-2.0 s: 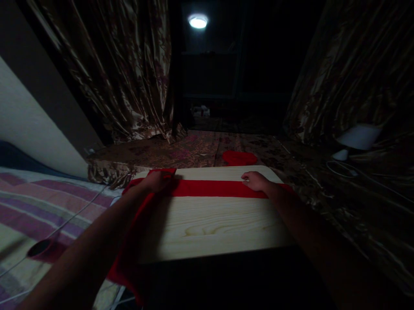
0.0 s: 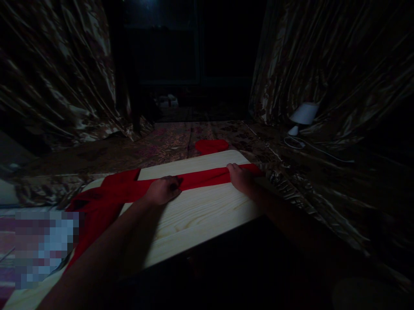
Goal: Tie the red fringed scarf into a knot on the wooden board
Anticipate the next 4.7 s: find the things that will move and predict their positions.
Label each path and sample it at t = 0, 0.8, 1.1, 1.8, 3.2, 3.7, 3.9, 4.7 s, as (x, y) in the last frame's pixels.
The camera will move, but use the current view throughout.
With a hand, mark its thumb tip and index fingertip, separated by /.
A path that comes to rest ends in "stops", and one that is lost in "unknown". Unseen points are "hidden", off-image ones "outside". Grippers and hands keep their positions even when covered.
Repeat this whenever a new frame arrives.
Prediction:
right hand: (232, 171)/(228, 170) (223, 181)/(215, 166) (228, 175)/(221, 167) (236, 175)/(228, 170) (254, 162)/(251, 164) (242, 168)/(236, 166) (243, 169)/(237, 166) (220, 169)/(220, 170)

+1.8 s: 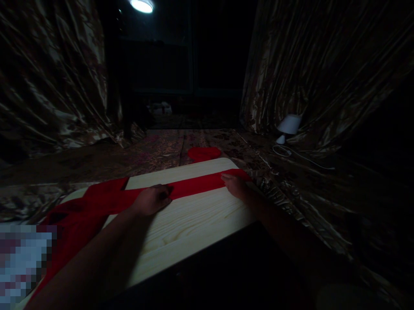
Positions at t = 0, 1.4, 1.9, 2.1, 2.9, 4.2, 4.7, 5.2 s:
left hand: (170, 199)/(168, 196) (172, 194)/(171, 194) (173, 194)/(170, 193) (173, 194)/(170, 194) (173, 192)/(169, 194) (172, 193)/(170, 188) stops
right hand: (226, 183)/(219, 178) (243, 170)/(241, 172) (233, 176)/(227, 174) (233, 177)/(227, 174) (210, 177)/(210, 178) (243, 167)/(244, 169) (242, 168)/(239, 170) (245, 179)/(241, 179)

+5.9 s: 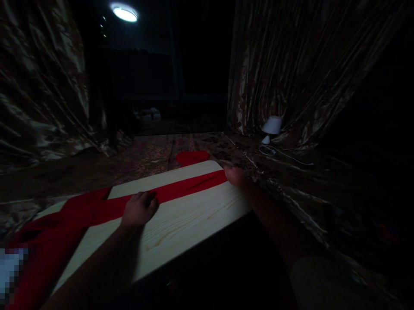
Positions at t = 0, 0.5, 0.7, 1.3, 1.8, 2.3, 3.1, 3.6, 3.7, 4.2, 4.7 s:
long red scarf: (164, 193) (164, 193) (164, 193) (165, 192) (164, 193) (164, 192) (165, 193) (164, 192) (164, 192) (161, 193) (135, 202)
right hand: (226, 172)/(225, 172) (224, 177)/(221, 177) (223, 181)/(219, 178) (223, 176)/(221, 177) (217, 180)/(215, 169) (211, 182)/(212, 168) (228, 177)/(230, 166) (231, 176)/(231, 170) (231, 177)/(231, 172) (208, 174)/(207, 169) (195, 185)/(196, 176)

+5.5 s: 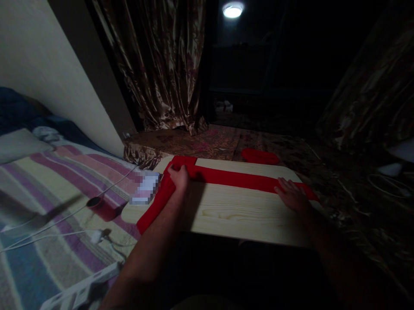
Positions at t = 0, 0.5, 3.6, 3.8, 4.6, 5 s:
long red scarf: (210, 176) (210, 174) (213, 173) (213, 174) (220, 174) (220, 174)
left hand: (184, 166)/(176, 163) (171, 162)/(169, 161) unknown
right hand: (276, 187)/(279, 179) (276, 187)/(278, 179) (242, 175)/(244, 167) (255, 180)/(258, 172) (256, 181)/(259, 173) (252, 183)/(250, 181)

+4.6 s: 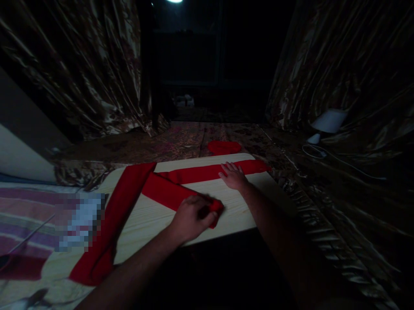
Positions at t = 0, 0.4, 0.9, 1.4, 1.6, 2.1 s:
left hand: (214, 213)/(213, 204) (170, 184)/(171, 177) (181, 189)/(182, 179) (166, 179)/(161, 175) (164, 177)/(159, 179) (161, 178)/(163, 182)
right hand: (220, 173)/(222, 164) (215, 177)/(214, 175) (195, 210)/(197, 199) (204, 204)/(201, 196) (207, 198)/(203, 194) (192, 188)/(188, 191)

